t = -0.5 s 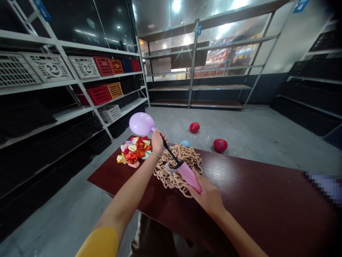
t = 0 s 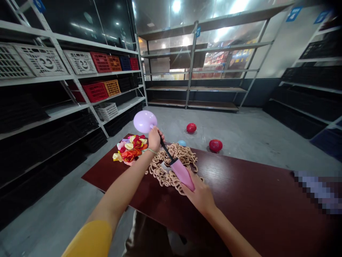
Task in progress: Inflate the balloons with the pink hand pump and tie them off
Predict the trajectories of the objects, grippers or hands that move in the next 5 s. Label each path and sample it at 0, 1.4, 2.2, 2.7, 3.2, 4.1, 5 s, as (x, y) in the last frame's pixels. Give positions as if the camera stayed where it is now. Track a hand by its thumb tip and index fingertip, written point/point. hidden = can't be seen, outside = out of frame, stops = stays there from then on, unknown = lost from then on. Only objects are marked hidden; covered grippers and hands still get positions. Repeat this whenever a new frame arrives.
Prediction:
light purple balloon: (145, 121) (151, 120) (147, 116) (157, 120) (136, 120) (137, 126) (147, 116)
left hand: (156, 125)/(159, 131) (164, 129)/(166, 135) (160, 129)/(162, 135) (168, 135)/(170, 142) (155, 125)/(157, 130) (158, 128)/(161, 134) (165, 130)/(168, 136)

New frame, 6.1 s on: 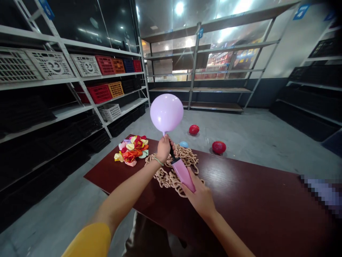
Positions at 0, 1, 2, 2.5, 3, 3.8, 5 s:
light purple balloon: (167, 113) (148, 118) (144, 120) (140, 122) (147, 125) (131, 139) (165, 137)
pink hand pump: (182, 173) (179, 173) (184, 174) (181, 172) (183, 173) (183, 158) (181, 164)
left hand: (168, 132)/(170, 140) (159, 127)/(161, 133) (164, 132)/(167, 139) (160, 129)/(162, 135) (167, 139)/(170, 145) (152, 152)/(152, 159) (166, 162)/(164, 172)
right hand: (184, 183)/(188, 167) (184, 185)/(188, 168) (186, 183)/(189, 168) (184, 183)/(188, 167) (187, 182)/(189, 167) (194, 167)/(193, 156) (189, 166)/(188, 166)

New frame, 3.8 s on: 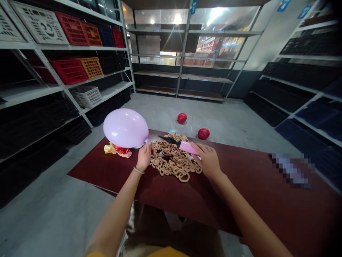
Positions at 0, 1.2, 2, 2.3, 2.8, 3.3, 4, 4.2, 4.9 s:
light purple balloon: (126, 128) (162, 125) (160, 127) (168, 124) (220, 149) (202, 175) (202, 174) (202, 173) (207, 173)
pink hand pump: (185, 146) (188, 155) stops
short beige string: hidden hidden (196, 138) (196, 122) (165, 131) (182, 137) (183, 139) (183, 139) (182, 134)
left hand: (150, 141)/(151, 149) (165, 151)/(163, 161) (165, 151)/(164, 159) (174, 148)/(169, 151) (182, 152)/(177, 153) (178, 145)/(182, 141) (181, 145)/(185, 145) (181, 144)/(183, 146) (178, 141)/(175, 147)
right hand: (194, 154)/(192, 143) (190, 153)/(189, 153) (201, 131)/(199, 132) (202, 103)/(199, 107) (173, 123)/(171, 127) (186, 132)/(184, 136) (188, 133)/(186, 137) stops

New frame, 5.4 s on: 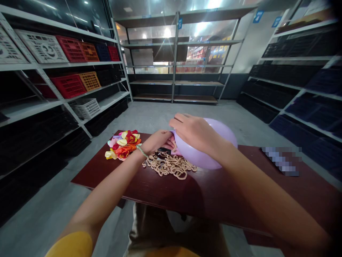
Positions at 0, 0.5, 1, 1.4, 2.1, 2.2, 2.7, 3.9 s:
light purple balloon: (207, 143) (185, 113) (186, 114) (194, 140) (190, 147) (190, 147) (182, 141) (202, 175)
short beige string: (175, 148) (176, 131) (176, 128) (188, 131) (190, 140) (190, 140) (189, 141) (174, 145)
left hand: (174, 135)/(174, 141) (170, 129)/(172, 133) (171, 130)/(172, 135) (183, 137)/(181, 148) (180, 137)/(179, 144) (181, 140)/(179, 145) (182, 148)/(186, 145) (187, 153)/(184, 167)
right hand: (180, 128)/(176, 131) (181, 138)/(181, 136) (182, 137)/(182, 138) (197, 122)/(198, 132) (203, 138)/(203, 146) (203, 137)/(202, 146) (200, 134)/(195, 138) (169, 142)/(170, 144)

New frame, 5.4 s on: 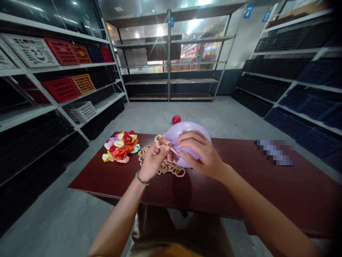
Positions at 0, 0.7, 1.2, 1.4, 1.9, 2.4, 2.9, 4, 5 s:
light purple balloon: (187, 141) (180, 141) (182, 138) (177, 138) (174, 142) (174, 139) (175, 135) (184, 123) (201, 89)
short beige string: (165, 143) (161, 141) (155, 146) (155, 147) (162, 148) (163, 146) (161, 145) (170, 153) (194, 118)
left hand: (170, 146)/(171, 147) (170, 144)/(168, 146) (164, 142)/(161, 144) (163, 145)/(160, 145) (166, 146)/(165, 146) (164, 141)/(165, 143) (158, 140)/(160, 145) (177, 148)/(175, 152) (184, 111)/(175, 97)
right hand: (181, 150)/(178, 150) (173, 143)/(173, 145) (168, 148)/(166, 153) (171, 144)/(168, 145) (170, 146)/(170, 149) (175, 142)/(175, 146) (180, 146)/(179, 150) (208, 129)/(213, 118) (203, 112)/(223, 96)

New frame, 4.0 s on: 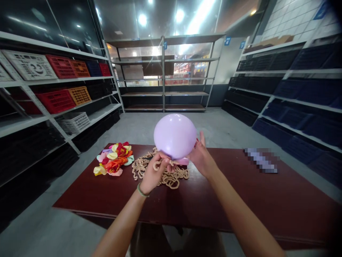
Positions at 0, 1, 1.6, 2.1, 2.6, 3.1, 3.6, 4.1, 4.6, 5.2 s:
light purple balloon: (175, 136) (190, 104) (180, 120) (180, 120) hidden hidden hidden hidden hidden hidden
short beige string: (162, 164) (185, 130) hidden hidden hidden hidden hidden hidden hidden hidden
orange balloon: (114, 164) (114, 164) (114, 164) (114, 164) (111, 166) (130, 155) (175, 163) (174, 164) (170, 161) (160, 160)
left hand: (169, 160)/(167, 163) (176, 124)/(168, 111) (158, 136)/(159, 135) (122, 163)/(124, 162) (106, 168)/(109, 167) (114, 165)/(117, 164) (171, 166)/(171, 157) (170, 166)/(170, 166) (171, 155)/(172, 158) (154, 160)/(152, 158)
right hand: (197, 141)/(201, 130) (193, 125)/(210, 110) (183, 135)/(180, 135) (140, 158)/(136, 158) (115, 162)/(113, 162) (134, 148)/(133, 150) (176, 157)/(174, 156) (179, 160)/(179, 160) (178, 160)/(169, 160) (167, 156)/(166, 158)

